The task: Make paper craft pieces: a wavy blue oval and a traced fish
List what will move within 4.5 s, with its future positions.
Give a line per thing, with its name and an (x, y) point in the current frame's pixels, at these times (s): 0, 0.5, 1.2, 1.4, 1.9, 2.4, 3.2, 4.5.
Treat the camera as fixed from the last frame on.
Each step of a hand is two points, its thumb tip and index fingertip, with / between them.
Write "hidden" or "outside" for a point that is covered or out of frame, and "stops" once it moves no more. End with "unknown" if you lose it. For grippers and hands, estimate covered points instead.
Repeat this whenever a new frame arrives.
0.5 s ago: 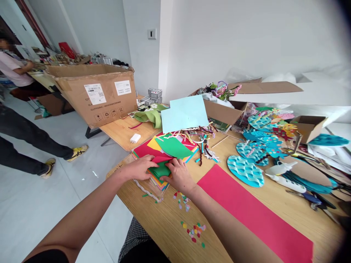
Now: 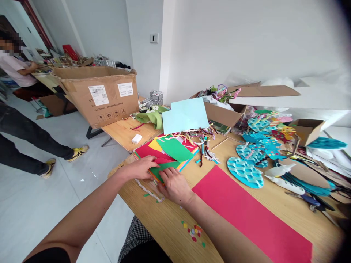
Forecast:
left hand: (152, 178)/(160, 169) (155, 175)/(160, 170) (155, 176)/(159, 170) (155, 176)/(159, 170) (155, 175)/(160, 169) (159, 166)/(159, 166) (161, 176)/(161, 165) (154, 175)/(161, 165)
right hand: (158, 184)/(159, 176) (162, 172)/(162, 174) (164, 184)/(165, 178) (164, 184)/(161, 179) (166, 176)/(166, 176) (173, 170)/(172, 168) (175, 185)/(169, 178) (204, 198)/(200, 190)

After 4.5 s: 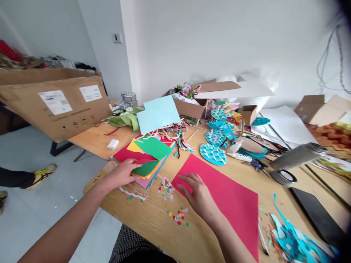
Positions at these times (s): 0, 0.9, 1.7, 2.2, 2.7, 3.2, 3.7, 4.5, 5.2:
green paper sheet: (145, 168) (142, 168) (142, 171) (143, 167) (144, 165) (180, 153) (284, 166) (230, 184) (222, 198)
left hand: (135, 177)/(142, 166) (138, 183)/(143, 166) (136, 164)/(140, 165) (130, 162)/(140, 158) (127, 163)/(139, 157) (133, 166)/(142, 162) (161, 174)/(168, 157) (193, 163)/(192, 155) (176, 163)/(178, 156)
right hand: (181, 184)/(178, 179) (147, 174)/(144, 174) (147, 168)/(147, 170) (149, 165)/(147, 167) (160, 173)/(155, 171) (237, 176)/(233, 172) (257, 228)/(256, 204) (281, 199)/(266, 186) (251, 209)/(254, 204)

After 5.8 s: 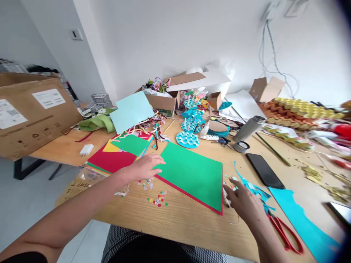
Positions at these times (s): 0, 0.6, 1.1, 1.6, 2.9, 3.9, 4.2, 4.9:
green paper sheet: (192, 175) (192, 175) (188, 160) (186, 160) (191, 175) stops
red paper sheet: (192, 197) (192, 197) (218, 177) (211, 176) (218, 184) stops
left hand: (161, 171)/(166, 166) (185, 196)/(190, 191) (184, 175)/(184, 178) (185, 177)/(189, 177) (124, 180)/(131, 167) (117, 169)/(125, 161) (121, 172)/(125, 161) (114, 165)/(117, 156)
right hand: (225, 185)/(227, 182) (229, 194)/(227, 191) (243, 204)/(238, 200) (211, 197)/(206, 195) unknown

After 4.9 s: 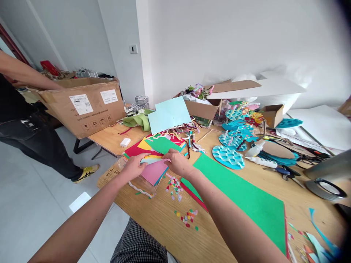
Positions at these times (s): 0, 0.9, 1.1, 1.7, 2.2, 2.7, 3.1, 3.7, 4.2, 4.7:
stack of colored paper: (155, 151) (154, 151) (154, 151) (154, 152) (154, 152) (154, 152) (153, 152) (152, 147) (153, 145) (151, 144)
pink paper sheet: (154, 172) (154, 172) (150, 170) (149, 169) (150, 165) (152, 164) (154, 167) (155, 160) (156, 155) (164, 147)
left hand: (146, 163)/(150, 155) (149, 162)/(148, 163) (149, 158)/(148, 159) (149, 152)/(150, 152) (149, 154)/(149, 154) (150, 156)/(149, 156) (148, 165)/(154, 158) (145, 149)/(146, 151) (142, 147)/(143, 144) (139, 150)/(142, 143)
right hand: (166, 162)/(162, 159) (155, 160)/(160, 162) (152, 178)/(160, 167) (150, 181)/(160, 166) (155, 165)/(161, 161) (164, 160)/(160, 160) (160, 157)/(162, 156) unknown

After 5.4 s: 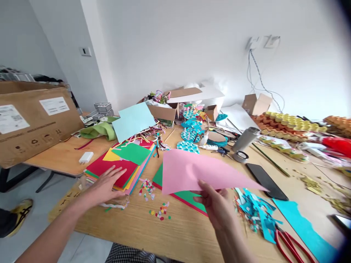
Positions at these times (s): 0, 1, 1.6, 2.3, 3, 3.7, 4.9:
green paper sheet: (186, 197) (186, 197) (186, 197) (186, 197) (210, 157) (217, 159) (216, 147)
pink paper sheet: (200, 174) (194, 179) (193, 182) (194, 182) (197, 188) (194, 187) (189, 182)
red paper sheet: (189, 205) (189, 205) (189, 205) (189, 205) hidden hidden (207, 174)
pile of blue paper scraps: (258, 210) (258, 210) (263, 204) (261, 196) (270, 200) stops
left hand: (124, 190)/(126, 170) (165, 185)/(178, 180) (168, 192)/(175, 186) (169, 191)/(175, 188) (168, 193)/(176, 180) (176, 199)/(183, 187) (195, 189)/(192, 185)
right hand: (198, 181)/(200, 176) (193, 189)/(187, 192) (240, 215)/(237, 218) (246, 194)/(245, 198) (201, 176)/(208, 170) (212, 178)/(215, 170) (219, 200)/(209, 185)

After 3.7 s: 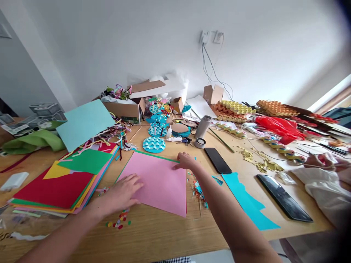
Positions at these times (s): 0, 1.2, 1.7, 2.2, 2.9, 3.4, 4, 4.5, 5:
green paper sheet: (156, 156) (144, 150) (147, 148) (148, 148) (147, 146) (146, 145) (147, 145) (146, 145) (142, 144)
pink paper sheet: (157, 182) (149, 180) (145, 184) (145, 184) (144, 183) (141, 184) (135, 170) (134, 171) (134, 176)
red paper sheet: hidden (160, 169) (159, 171) (160, 174) (158, 172) (154, 172) (146, 177) (143, 178) (149, 189)
yellow paper sheet: hidden (169, 162) (169, 162) (169, 162) (169, 162) (168, 166) (156, 148) (153, 149) (152, 152)
left hand: (136, 200)/(144, 185) (153, 186)/(152, 182) (158, 171)/(151, 175) unknown
right hand: (174, 168)/(178, 160) (175, 190)/(167, 178) (166, 190)/(165, 177) (165, 180)/(166, 177) (174, 169)/(177, 164) (174, 167)/(174, 165) (141, 196)/(150, 168) (138, 194)/(144, 172) (170, 172)/(167, 166)

